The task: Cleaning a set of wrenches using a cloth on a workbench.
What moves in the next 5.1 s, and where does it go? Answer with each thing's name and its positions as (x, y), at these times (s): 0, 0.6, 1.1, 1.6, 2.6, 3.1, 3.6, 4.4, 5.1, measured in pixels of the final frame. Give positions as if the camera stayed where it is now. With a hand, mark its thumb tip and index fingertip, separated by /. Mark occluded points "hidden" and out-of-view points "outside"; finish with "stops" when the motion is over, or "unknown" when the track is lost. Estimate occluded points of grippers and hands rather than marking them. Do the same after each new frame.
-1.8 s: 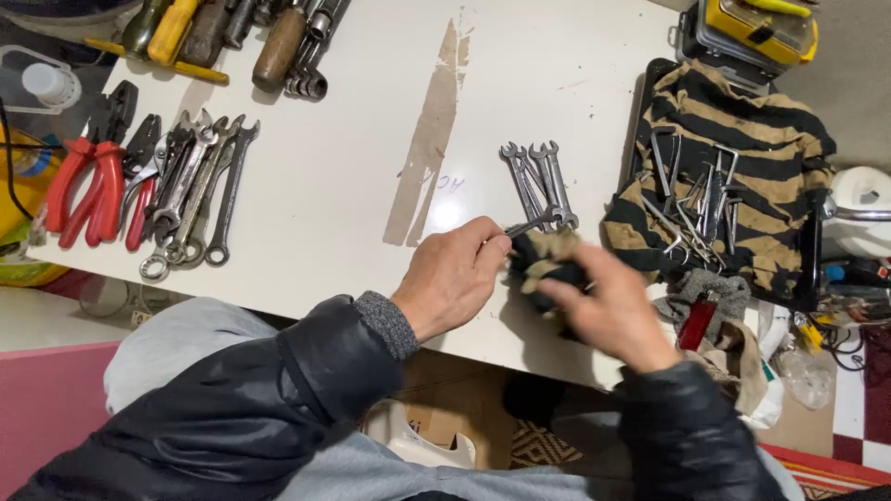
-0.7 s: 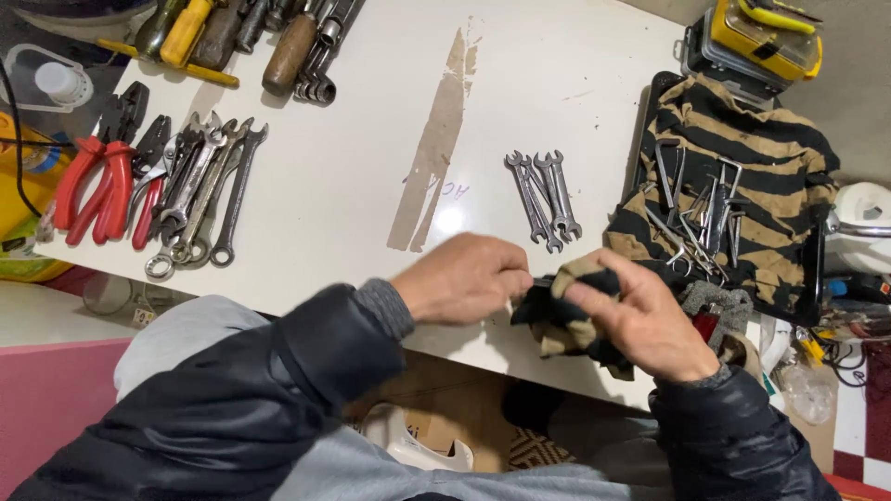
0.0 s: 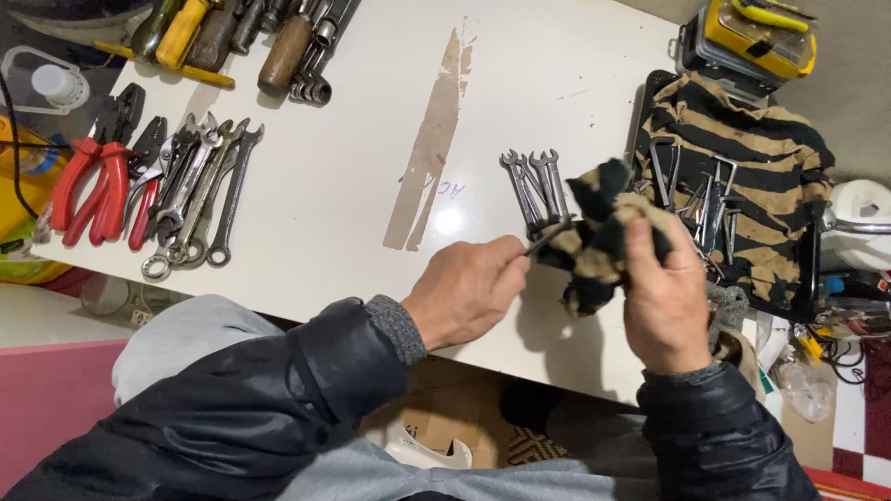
black and tan striped wiping rag: (601, 237) (558, 254) (557, 259) (563, 246) (569, 273) (561, 264) (565, 237) (552, 307) (541, 298)
dark slim wrench: (540, 242) (541, 269) hidden hidden (545, 267) (539, 266) (532, 251) (517, 271) (512, 261)
left hand: (522, 261)/(516, 278) (516, 283)/(521, 282) (511, 286)/(527, 267) (519, 284)/(518, 289) (517, 281)/(524, 279) (511, 286)/(521, 276) (515, 253)/(519, 267) (499, 261)/(497, 287) (501, 248)/(492, 273)
right hand: (636, 216)/(618, 205) (602, 228)/(589, 218) (577, 237)/(575, 230) (569, 245)/(575, 225) (587, 222)/(585, 222) (568, 231)/(568, 228) (562, 246)/(575, 216) (539, 313)/(527, 285) (531, 304)/(523, 261)

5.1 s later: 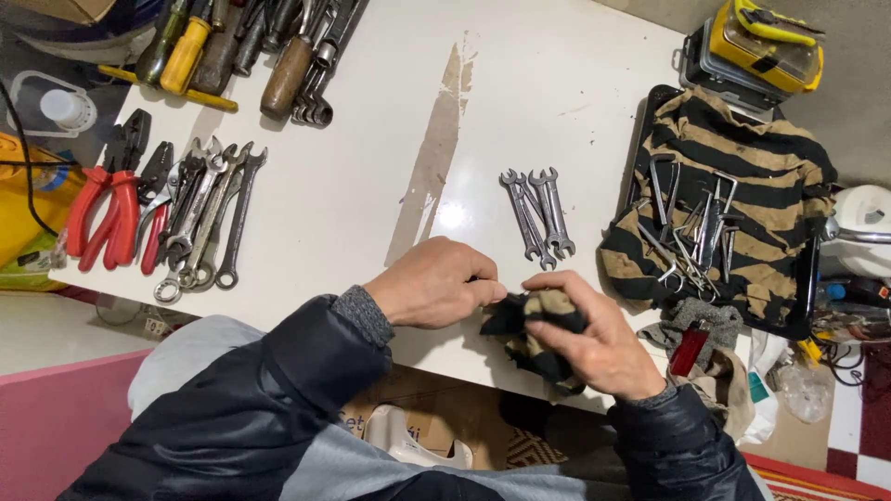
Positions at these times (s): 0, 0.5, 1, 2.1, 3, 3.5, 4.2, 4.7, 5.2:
black and tan striped wiping rag: (537, 331) (601, 272) (577, 269) (595, 252) (558, 269) (582, 273) (549, 279) (553, 295) (559, 298)
dark slim wrench: (510, 296) (528, 251) (538, 269) (541, 275) (529, 279) (540, 282) (529, 278) (529, 287) (535, 291)
left hand: (498, 285)/(490, 307) (505, 267)/(513, 286) (519, 291)/(536, 298) (516, 289)/(523, 314) (524, 281)/(529, 302) (524, 292)/(527, 317) (512, 293)/(510, 305) (494, 309)/(512, 290) (501, 310)/(513, 306)
right hand: (527, 337)/(520, 294) (584, 265)/(612, 246) (561, 269)/(583, 241) (595, 243)/(613, 226) (548, 277)/(554, 251) (589, 249)/(593, 235) (551, 259)/(559, 240) (580, 248)/(580, 260) (574, 248)/(586, 266)

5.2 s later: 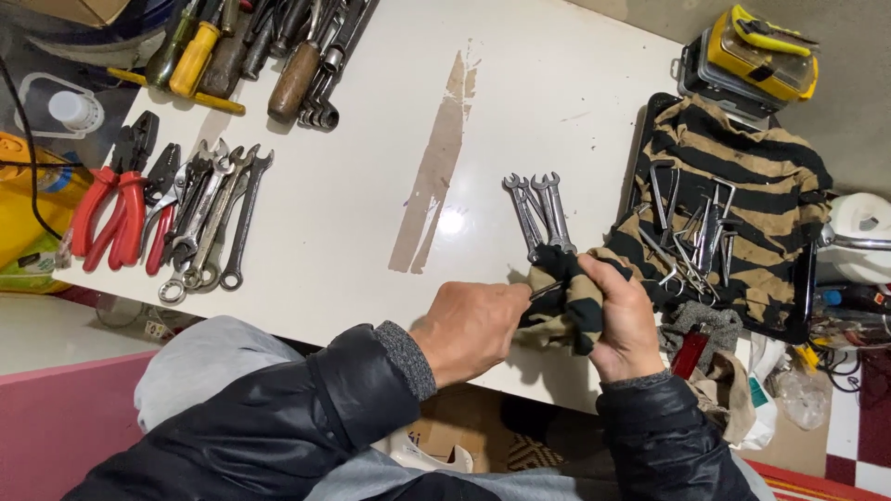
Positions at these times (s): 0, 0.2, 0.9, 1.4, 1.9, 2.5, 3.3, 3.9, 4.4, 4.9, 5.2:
black and tan striped wiping rag: (564, 299) (562, 298) (569, 307) (594, 313) (586, 313) (576, 316) (579, 318) (584, 325) (562, 312) (564, 318) (570, 319)
dark slim wrench: (540, 292) (539, 292) (538, 292) (332, 184) (188, 202) (194, 203) (203, 197) hidden hidden hidden hidden
left hand: (506, 311)/(519, 308) (531, 296)/(531, 311) (503, 309)/(517, 304) (316, 213)/(327, 221) (183, 218)/(175, 216) (192, 216)/(184, 213) (220, 212)/(202, 219) (224, 198)/(227, 194) (458, 257)/(450, 249) (568, 254)/(562, 241) (554, 259)/(557, 243)
right hand: (579, 251)/(591, 268) (574, 262)/(583, 263) (589, 257)/(599, 262) (587, 270)/(587, 267) (572, 279)/(574, 281) (562, 292)/(561, 285) (562, 293)/(567, 289) (557, 306)/(563, 291) (548, 347)/(553, 305) (535, 355)/(543, 318) (539, 364)/(539, 322)

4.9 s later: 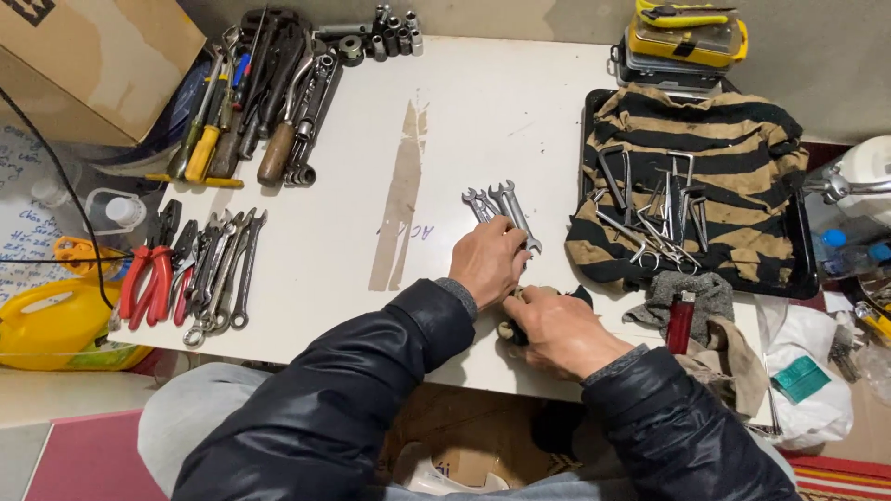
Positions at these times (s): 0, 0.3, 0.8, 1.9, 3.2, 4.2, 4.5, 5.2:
black and tan striped wiping rag: (536, 313) (539, 313) (536, 315) (539, 322) (535, 320) (498, 274) (514, 267) (486, 271)
larger silver open-end wrench: (519, 216) (519, 216) (519, 216) (519, 216) (518, 213) (472, 305) (484, 292) (466, 276)
small silver open-end wrench: (473, 209) (473, 209) (471, 208) (465, 221) stops
left hand: (527, 252)/(521, 241) (520, 260)/(520, 245) (508, 239)/(497, 230) (485, 246)/(473, 242) (532, 238)/(510, 235) (480, 293)/(488, 288) (482, 300)/(494, 297) (450, 282)/(466, 294)
right hand: (514, 355)/(516, 317) (517, 361)/(510, 321) (522, 372)/(506, 328) (518, 352)/(503, 338) (520, 380)/(510, 343) (489, 289)/(488, 254) (498, 259)/(520, 226) (482, 242)/(494, 219)

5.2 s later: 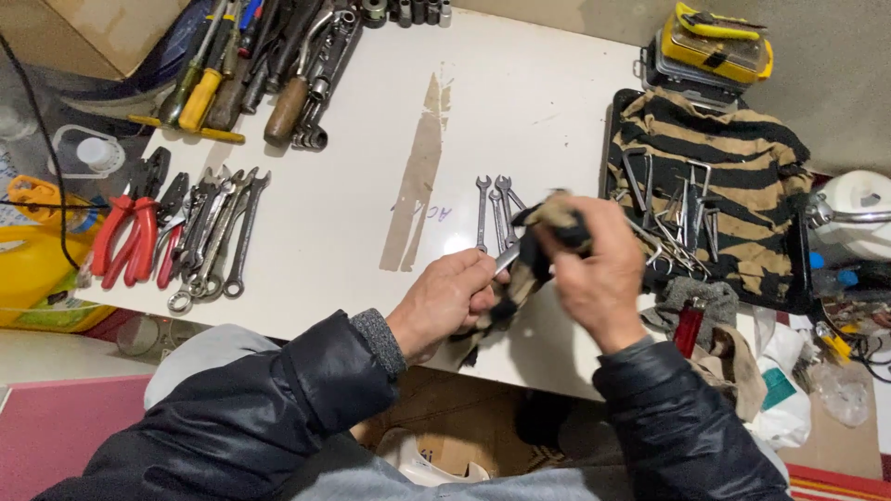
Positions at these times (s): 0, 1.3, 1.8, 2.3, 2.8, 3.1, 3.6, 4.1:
black and tan striped wiping rag: (536, 257) (515, 300) (528, 298) (573, 268) (573, 270) (567, 269) (512, 301) (548, 244)
larger silver open-end wrench: (504, 262) (484, 262) (492, 262) (457, 223) (495, 241) (501, 252) (508, 237) (520, 251)
left hand: (493, 266)/(507, 280) (498, 282)/(489, 288) (503, 285)/(494, 285) (470, 250)/(457, 259) (513, 267)/(506, 231) (510, 280)/(504, 285) (525, 271)/(520, 260) (509, 263)/(521, 283)
right hand: (533, 228)/(552, 204) (550, 295)/(530, 236) (566, 277)/(554, 237) (641, 268)/(635, 246) (624, 254)/(613, 230) (622, 251)/(614, 227) (557, 312)/(546, 286) (564, 271)/(558, 211)

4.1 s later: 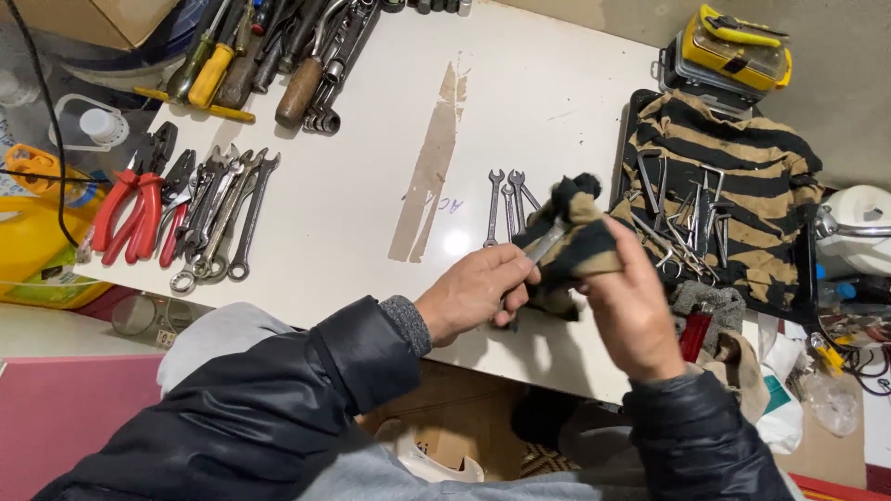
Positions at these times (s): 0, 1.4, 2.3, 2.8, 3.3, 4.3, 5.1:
black and tan striped wiping rag: (571, 244) (552, 259) (554, 276) (551, 282) (544, 286) (552, 313) (535, 272)
larger silver open-end wrench: (539, 249) (537, 277) (540, 279) (537, 278) (533, 277) (539, 278) (517, 248)
left hand: (527, 260)/(537, 282) (531, 275)/(532, 291) (519, 288)/(526, 291) (519, 292)/(519, 295) (528, 278)/(523, 292) (524, 274)/(524, 290) (505, 236)/(507, 299)
right hand: (586, 272)/(583, 210) (567, 262)/(561, 234) (573, 242)/(571, 227) (569, 251)/(563, 236) (552, 286)/(543, 254) (569, 279)/(562, 230) (555, 252)/(551, 220)

